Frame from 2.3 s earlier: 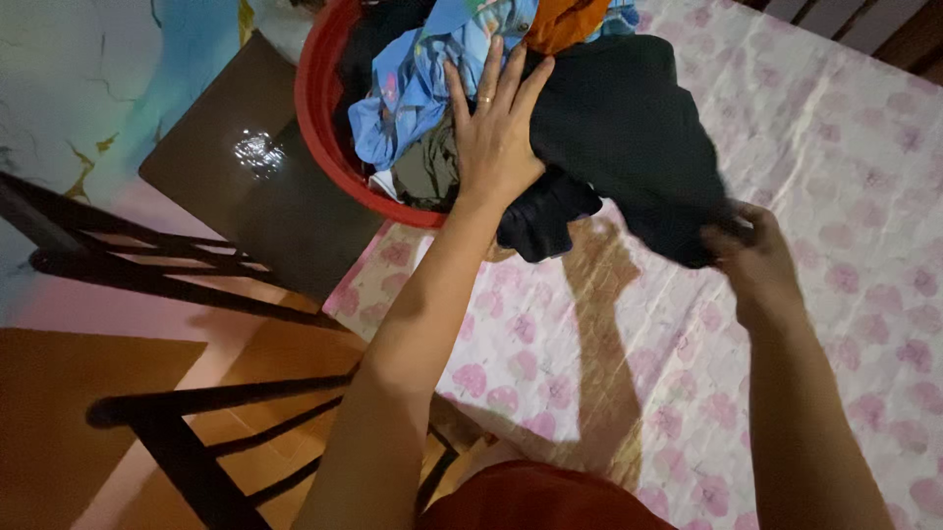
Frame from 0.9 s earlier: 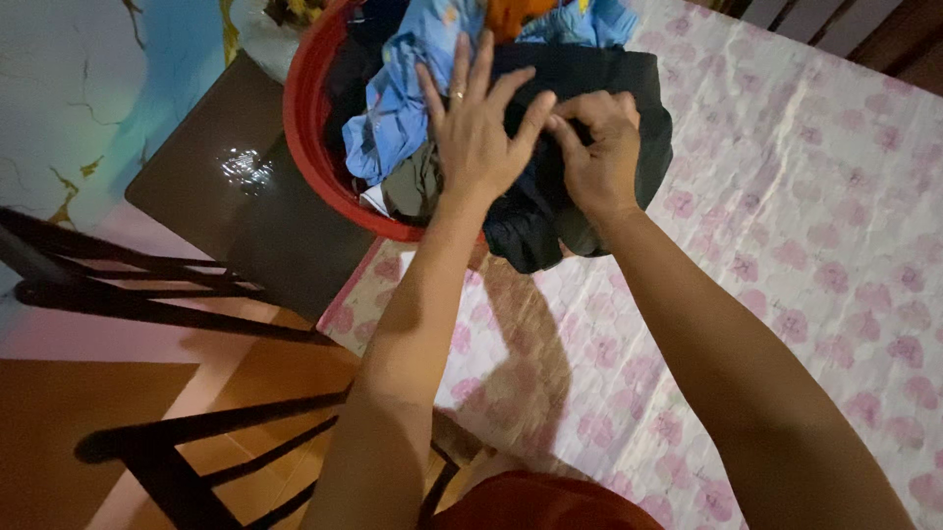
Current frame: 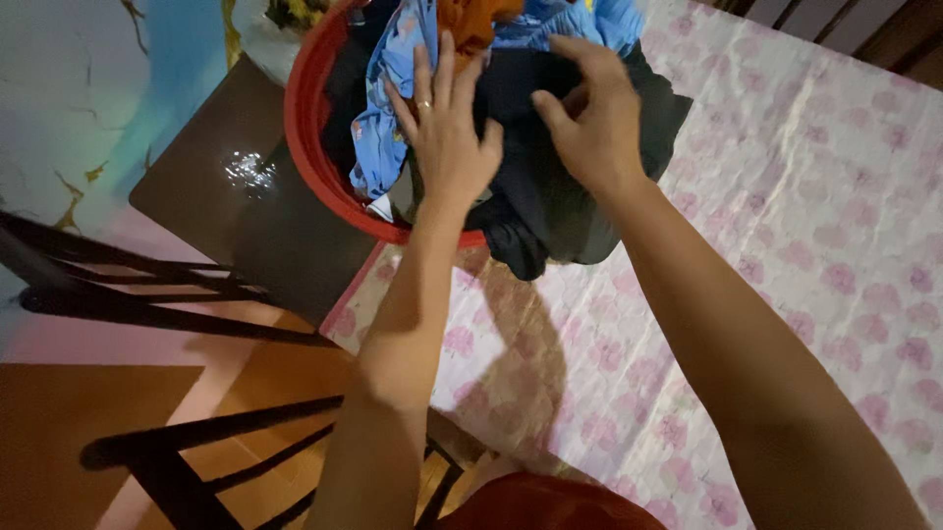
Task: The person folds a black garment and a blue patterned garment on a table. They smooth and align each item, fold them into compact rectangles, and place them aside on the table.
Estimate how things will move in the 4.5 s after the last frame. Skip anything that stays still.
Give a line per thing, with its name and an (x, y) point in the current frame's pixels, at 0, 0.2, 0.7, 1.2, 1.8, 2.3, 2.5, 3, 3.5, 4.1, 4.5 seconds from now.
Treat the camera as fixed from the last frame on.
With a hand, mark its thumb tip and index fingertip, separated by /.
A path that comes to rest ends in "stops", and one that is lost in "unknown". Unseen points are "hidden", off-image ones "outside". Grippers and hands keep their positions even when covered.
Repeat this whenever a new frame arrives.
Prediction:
black shorts: (575, 155) (594, 158) (572, 151) (576, 152) (577, 133) (564, 148) (569, 131) (571, 145) (639, 159) (654, 250) (617, 245)
left hand: (490, 120)/(480, 61) (505, 133)/(503, 66) (495, 115)/(494, 86) (473, 109)/(490, 90) (508, 214)/(498, 141) (482, 179)/(500, 145) (509, 145)/(523, 128) (548, 148)/(453, 82) (486, 144)/(456, 94) (501, 167)/(473, 95) (503, 162)/(472, 90)
right hand: (540, 98)/(559, 44) (521, 91)/(544, 61) (598, 209)/(609, 211) (613, 264)/(624, 241) (549, 206)/(548, 181) (609, 149)/(609, 143) (534, 238)/(560, 150) (604, 140)/(584, 131) (758, 87)/(717, 84) (775, 205)/(742, 198) (657, 245)/(713, 180)

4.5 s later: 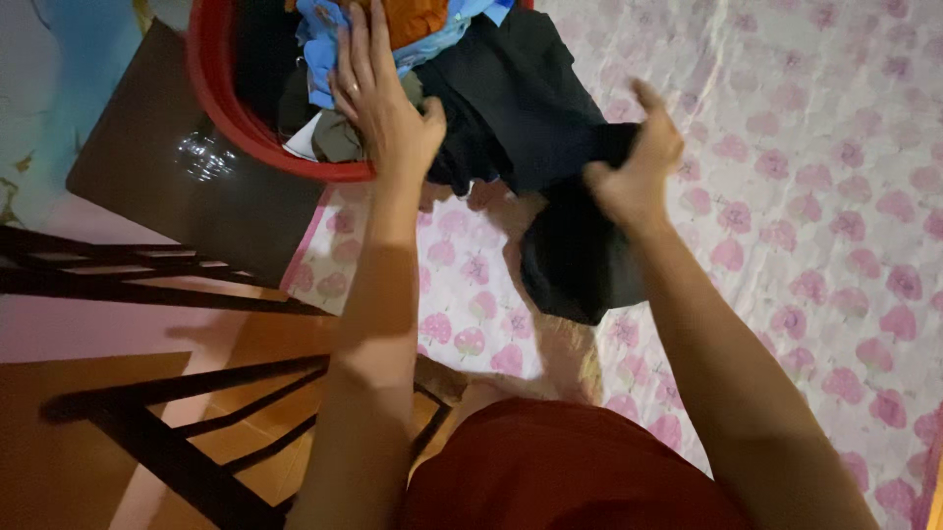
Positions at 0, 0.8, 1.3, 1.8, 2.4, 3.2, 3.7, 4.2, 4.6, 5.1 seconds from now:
black shorts: (557, 169) (587, 190) (592, 229) (602, 229) (635, 253) (788, 315) (824, 336) (803, 334) (797, 326) (712, 284)
left hand: (428, 96)/(372, 12) (487, 147)/(431, 52) (477, 117)/(446, 66) (604, 299)/(588, 225) (601, 323)/(598, 253) (728, 322)/(732, 305) (667, 209)/(643, 214) (642, 198)/(643, 197) (753, 292)/(744, 260) (651, 268)/(635, 229)
right hand: (596, 165)/(641, 87) (650, 131)/(639, 139) (665, 212)/(655, 202) (634, 291)/(628, 253) (668, 369)/(689, 313) (858, 385)/(807, 338) outside outside (906, 359)/(915, 343) (729, 378)/(716, 346)

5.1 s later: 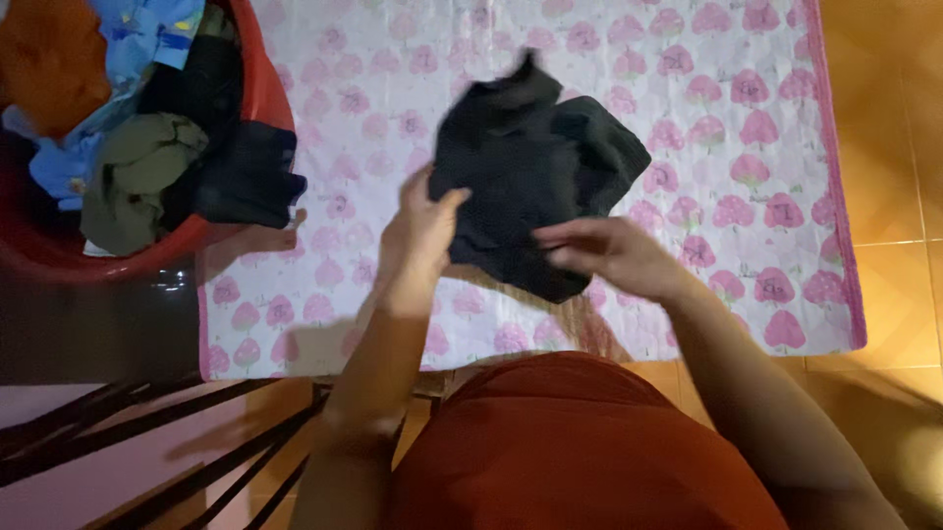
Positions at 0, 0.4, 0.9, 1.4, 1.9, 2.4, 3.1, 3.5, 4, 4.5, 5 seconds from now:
black shorts: (528, 180) (508, 193) (533, 168) (539, 89) (549, 106) (551, 95) (539, 112) (534, 114) (537, 126) (557, 172) (551, 171)
left hand: (466, 192)/(440, 162) (425, 224)/(429, 208) (482, 177)/(511, 186) (445, 119)/(433, 113) (428, 169)/(418, 148) (508, 148)/(487, 106) (390, 199)/(377, 195) (389, 209)/(378, 214) (385, 189)/(363, 196) (413, 261)/(395, 248) (388, 236)/(373, 230)
right hand: (556, 260)/(540, 236) (606, 210)/(600, 211) (583, 159)/(569, 151) (654, 76)/(667, 44) (643, 177)/(651, 172) (636, 202)/(647, 165) (660, 173)/(653, 176) (647, 181)/(654, 186) (669, 162)/(690, 160) (680, 227)/(702, 228) (676, 211)/(699, 218)

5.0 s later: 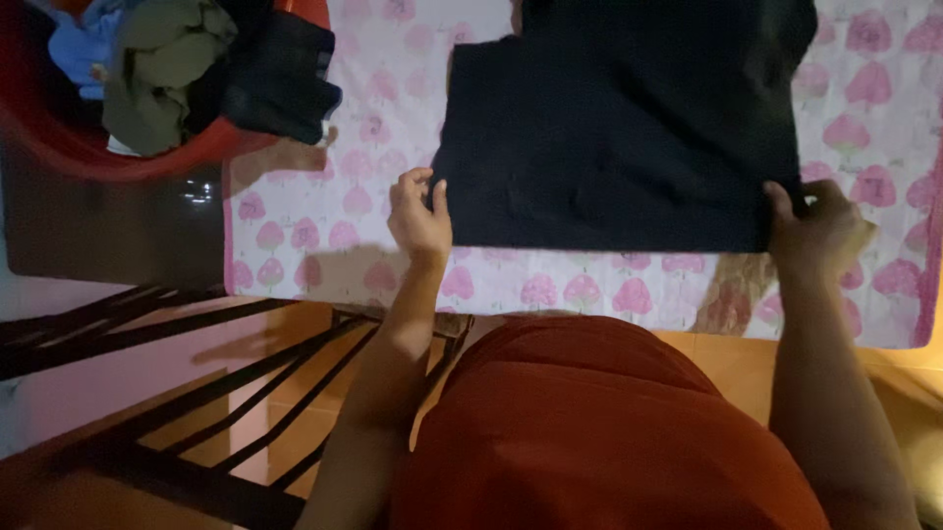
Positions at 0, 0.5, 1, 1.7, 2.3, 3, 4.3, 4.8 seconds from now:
black shorts: (631, 130) (639, 142) (648, 122) (656, 116) (634, 130) (636, 153) (628, 170) (621, 179)
left hand: (442, 183)/(428, 174) (457, 196)/(464, 176) (557, 166)/(529, 114) (593, 42)/(568, 27) (531, 144)/(496, 89) (532, 89)/(504, 75) (517, 77)/(502, 74) (533, 81)/(521, 104)
right hand: (766, 192)/(792, 203) (765, 206)/(811, 164) (628, 194)/(655, 138) (636, 201)/(661, 145) (645, 200)/(658, 166) (759, 171)/(797, 141) (776, 124)/(770, 137) (737, 174)/(750, 160)

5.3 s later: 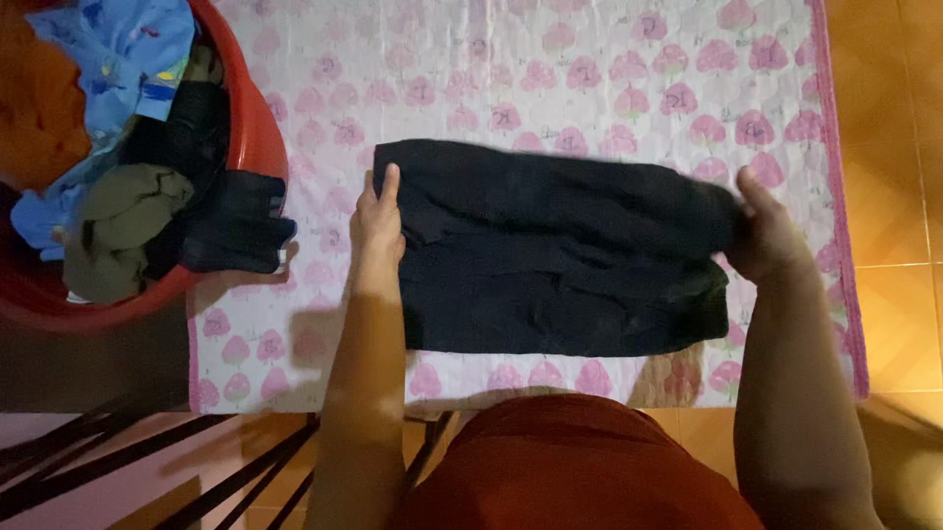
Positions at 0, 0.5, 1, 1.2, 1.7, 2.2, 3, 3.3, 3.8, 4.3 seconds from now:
black shorts: (557, 247) (567, 244) (557, 249) (552, 255) (578, 208) (582, 176) (569, 206) (558, 223) (560, 230) (558, 245)
left hand: (394, 162)/(374, 165) (419, 180)/(395, 148) (426, 188)/(430, 147) (431, 155)/(423, 140) (457, 22)/(448, 24) (496, 53)/outside (410, 283)/(373, 260) (407, 293)/(379, 295) (396, 304)/(381, 309) (393, 301)/(372, 280)
right hand: (730, 180)/(691, 190) (749, 167)/(735, 166) (712, 220)/(724, 179) (711, 221)/(724, 197) (756, 135)/(774, 126) (717, 142)/(770, 84) (677, 266)/(704, 278) (662, 271)/(689, 286) (690, 290)/(725, 287) (661, 306)/(679, 268)

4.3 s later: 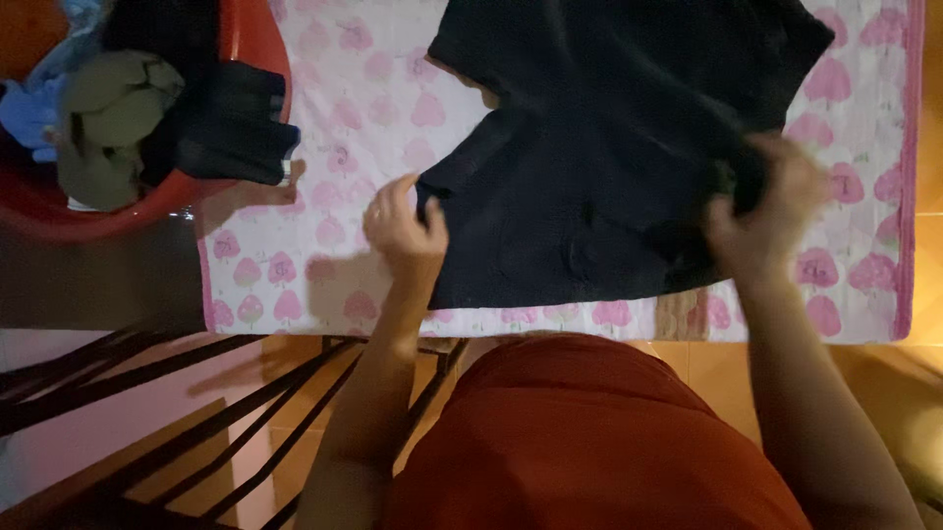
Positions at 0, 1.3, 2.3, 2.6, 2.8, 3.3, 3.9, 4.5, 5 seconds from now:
black shorts: (611, 132) (613, 120) (593, 108) (596, 115) (596, 115) (596, 115) (596, 115) (630, 114) (644, 54)
left hand: (432, 196)/(411, 172) (451, 98)/(434, 105) (434, 159)/(405, 154) (411, 171)/(404, 151) (417, 170)/(400, 156) (424, 196)/(416, 182) (493, 287)/(511, 264) (503, 233)/(515, 231) (484, 81)/(496, 80)
right hand: (724, 198)/(753, 148) (549, 213)/(562, 152) (543, 207)/(562, 137) (543, 209)/(563, 140) (544, 207)/(564, 138) (546, 205)/(567, 136) (619, 296)/(632, 227) (668, 275)/(664, 221) (784, 134)/(788, 133)

